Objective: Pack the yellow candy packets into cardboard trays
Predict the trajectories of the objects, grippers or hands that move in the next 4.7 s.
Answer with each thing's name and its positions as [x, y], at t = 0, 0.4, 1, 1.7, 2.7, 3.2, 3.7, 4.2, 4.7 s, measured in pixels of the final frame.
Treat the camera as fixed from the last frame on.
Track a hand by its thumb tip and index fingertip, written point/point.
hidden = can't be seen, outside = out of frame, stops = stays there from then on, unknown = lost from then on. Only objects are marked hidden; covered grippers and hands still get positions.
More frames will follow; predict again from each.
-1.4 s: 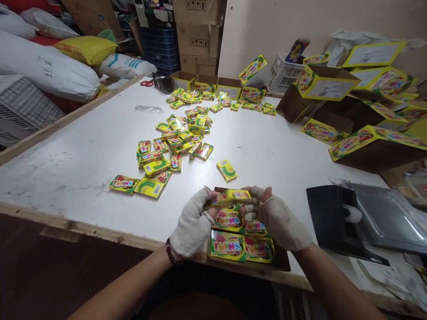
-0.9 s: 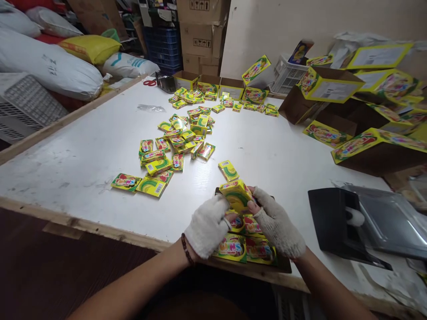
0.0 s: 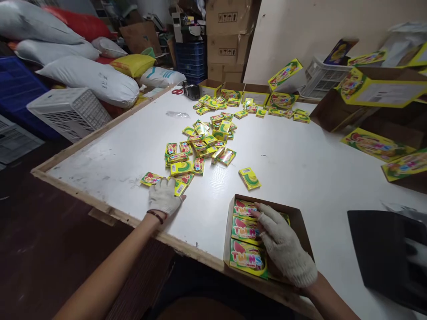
yellow candy packet: [180, 185] [196, 192] [288, 243] [281, 268] [287, 275] stops
yellow candy packet: [151, 180] [151, 180] [151, 180] [153, 182] [293, 243] [284, 243] stops
yellow candy packet: [198, 166] [198, 166] [198, 166] [198, 166] [198, 166] [209, 179] [288, 220] [287, 222] [277, 218]
yellow candy packet: hidden hidden hidden [190, 176] [190, 176] [190, 176] [190, 176] [200, 181] [244, 193]
left hand: [185, 194]/[176, 183] [198, 196]/[197, 195] [286, 252]/[285, 234] [162, 192]/[170, 181] [222, 187]/[222, 173] [208, 176]/[204, 178] [213, 182]/[218, 176] [199, 185]/[197, 178] [241, 205]/[234, 186]
right hand: [264, 227]/[251, 212] [247, 217]/[231, 207] [305, 246]/[283, 230] [280, 261]/[273, 258] [295, 226]/[290, 231] [281, 230]/[279, 232] [302, 216]/[292, 210] [296, 216]/[287, 216] [289, 231]/[278, 219]

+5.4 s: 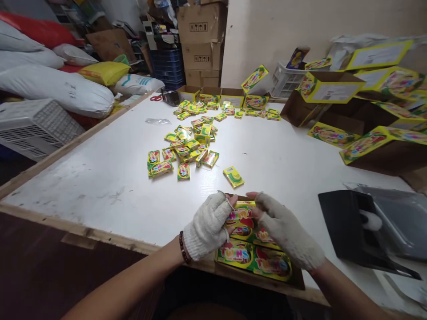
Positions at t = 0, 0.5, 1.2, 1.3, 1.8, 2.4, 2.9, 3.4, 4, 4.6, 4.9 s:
yellow candy packet: [241, 211] [269, 253] [238, 254] [238, 255] [238, 255] [238, 255] [238, 255] [238, 255] [238, 255] hidden hidden
yellow candy packet: [160, 168] [165, 168] [221, 205] [238, 213] [236, 219] [235, 228] [238, 225] stops
yellow candy packet: hidden hidden [165, 175] [165, 175] [164, 175] [215, 186] [253, 190] [234, 206] stops
yellow candy packet: [183, 171] [183, 171] [183, 171] [183, 171] [183, 171] [183, 171] [183, 171] [195, 177] [251, 238] [237, 255] [237, 255]
yellow candy packet: [210, 158] [210, 158] [210, 158] [210, 158] [210, 158] [210, 158] [210, 158] [210, 158] [210, 158] [216, 161] [215, 170]
left hand: [236, 227]/[243, 200] [166, 172]/[162, 167] [220, 207]/[216, 198] [236, 218]/[231, 205] [165, 179]/[162, 173] [212, 200]/[203, 179] [229, 196]/[229, 180] [198, 182]/[191, 174] [218, 191]/[213, 169] [214, 169]/[212, 164] [212, 175]/[210, 172]
right hand: [253, 208]/[246, 199] [270, 237]/[252, 230] [246, 239]/[241, 235] [249, 219]/[243, 204] [232, 216]/[227, 205] [241, 219]/[235, 220] [256, 192]/[252, 179] [236, 208]/[233, 208] [252, 227]/[244, 224] [252, 226]/[243, 207] [227, 175]/[232, 169]

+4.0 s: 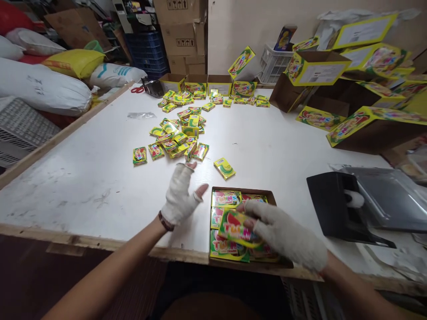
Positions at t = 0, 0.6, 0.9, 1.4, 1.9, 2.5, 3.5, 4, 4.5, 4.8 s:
yellow candy packet: [240, 228] [228, 245] stops
yellow candy packet: [200, 151] [205, 153] [204, 162] [187, 180] [234, 194] [226, 195] stops
yellow candy packet: [224, 168] [224, 168] [219, 166] [235, 203] [228, 217] stops
yellow candy packet: hidden hidden hidden [176, 147] [176, 147] [176, 147] [172, 149] [269, 212] [261, 250] [263, 247]
left hand: [206, 184]/[199, 163] [203, 162]/[201, 156] [201, 168]/[200, 165] [187, 186]/[181, 176] [218, 204]/[234, 187] [217, 205]/[222, 191] [173, 157]/[177, 151] [242, 251]/[252, 230] [213, 189]/[216, 180] [192, 157]/[190, 150]
right hand: [241, 217]/[234, 214] [241, 216]/[232, 198] [217, 167]/[221, 160] [244, 212]/[233, 192] [241, 192]/[235, 178] [244, 202]/[238, 180] [221, 233]/[216, 205] [267, 211]/[257, 199] [255, 242]/[249, 239] [270, 245]/[265, 242]

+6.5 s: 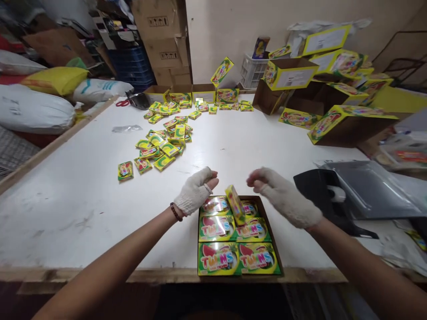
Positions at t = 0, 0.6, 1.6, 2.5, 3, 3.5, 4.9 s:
yellow candy packet: [235, 204] [246, 205] [238, 208] [243, 208] stops
yellow candy packet: [164, 162] [166, 161] [220, 199] [230, 203] [248, 241] [254, 262] [259, 260]
yellow candy packet: [125, 171] [125, 171] [125, 171] [125, 171] [125, 171] hidden [248, 230]
left hand: [223, 182]/[223, 181] [171, 166]/[167, 161] [220, 214]/[214, 198] [232, 219]/[221, 199] [255, 239]/[261, 223] unknown
right hand: [252, 183]/[249, 183] [250, 209]/[239, 202] [247, 212]/[240, 210] [246, 218]/[240, 216] [271, 236]/[256, 221] [256, 247]/[249, 238] [247, 222]/[238, 214]

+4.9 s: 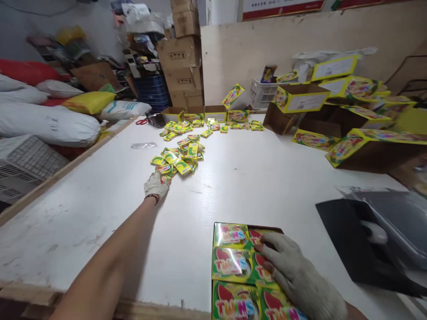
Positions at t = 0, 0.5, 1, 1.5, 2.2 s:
yellow candy packet: hidden [172, 175] [198, 175] [197, 174] [263, 234]
right hand: [267, 256]/[255, 245] [256, 217]/[247, 208] [254, 202]/[246, 196] [249, 193]/[243, 188] [267, 227]/[256, 220]

